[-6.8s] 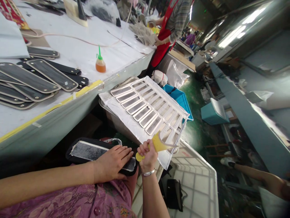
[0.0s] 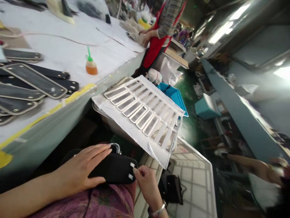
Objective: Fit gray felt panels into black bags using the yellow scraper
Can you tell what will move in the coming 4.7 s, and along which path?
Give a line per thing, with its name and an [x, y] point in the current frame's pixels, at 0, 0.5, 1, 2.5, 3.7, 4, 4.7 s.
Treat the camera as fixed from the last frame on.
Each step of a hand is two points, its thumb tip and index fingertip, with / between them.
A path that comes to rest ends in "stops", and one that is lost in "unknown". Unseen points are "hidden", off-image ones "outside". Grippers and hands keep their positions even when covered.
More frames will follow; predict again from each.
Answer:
black bag: [106, 168] [100, 168] [100, 169] [93, 167] [94, 175] [102, 172] [100, 171]
left hand: [101, 174]/[111, 151] [128, 179]/[133, 162] [128, 180]/[132, 166] [61, 165]/[59, 157] [80, 158]/[89, 137] [105, 190]/[114, 157] [124, 184]/[131, 163]
right hand: [135, 168]/[137, 178] [138, 170]/[139, 178] [137, 172]/[141, 178] [76, 179]/[73, 155] [111, 147]/[112, 152] [128, 174]/[128, 163] [138, 169]/[132, 163]

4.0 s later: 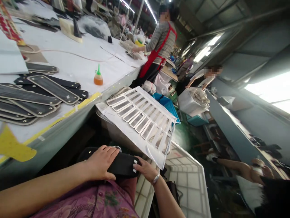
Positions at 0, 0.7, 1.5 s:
left hand: [115, 177]/[121, 152] [129, 175]/[134, 157] [130, 172]/[136, 157]
right hand: [134, 164]/[131, 157] [141, 160]/[135, 157] [139, 164]/[137, 155]

